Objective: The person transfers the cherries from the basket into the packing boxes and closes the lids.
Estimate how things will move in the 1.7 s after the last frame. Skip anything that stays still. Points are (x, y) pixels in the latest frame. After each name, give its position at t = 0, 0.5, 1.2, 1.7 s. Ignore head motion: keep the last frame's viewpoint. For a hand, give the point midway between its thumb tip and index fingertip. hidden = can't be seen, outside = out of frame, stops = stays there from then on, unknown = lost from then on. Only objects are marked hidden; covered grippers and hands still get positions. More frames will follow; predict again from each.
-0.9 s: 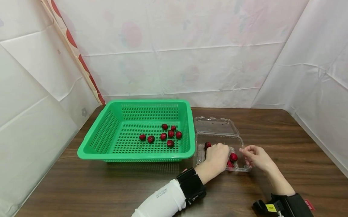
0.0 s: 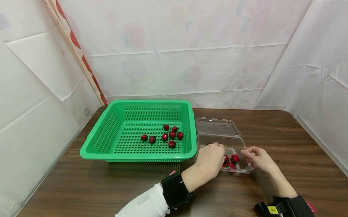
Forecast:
left hand: (219, 157) (211, 160) (206, 157) (197, 146)

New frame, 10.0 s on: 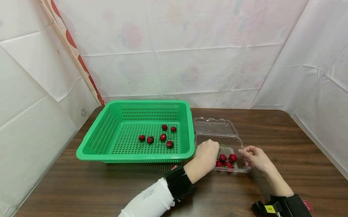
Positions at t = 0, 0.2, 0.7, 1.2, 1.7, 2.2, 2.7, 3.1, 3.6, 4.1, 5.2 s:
left hand: (211, 156) (210, 155) (208, 153) (208, 153) (211, 153) (211, 150) (198, 148) (184, 145) (170, 141) (160, 132) (142, 132)

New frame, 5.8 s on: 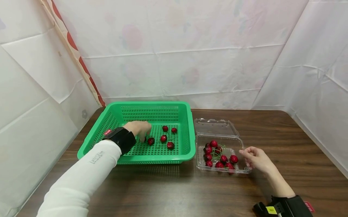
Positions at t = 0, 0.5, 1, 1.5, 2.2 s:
pair of red cherries: (149, 140) (149, 140) (150, 139) (151, 136) (154, 130)
left hand: (140, 141) (138, 139) (138, 137) (140, 135) (140, 127)

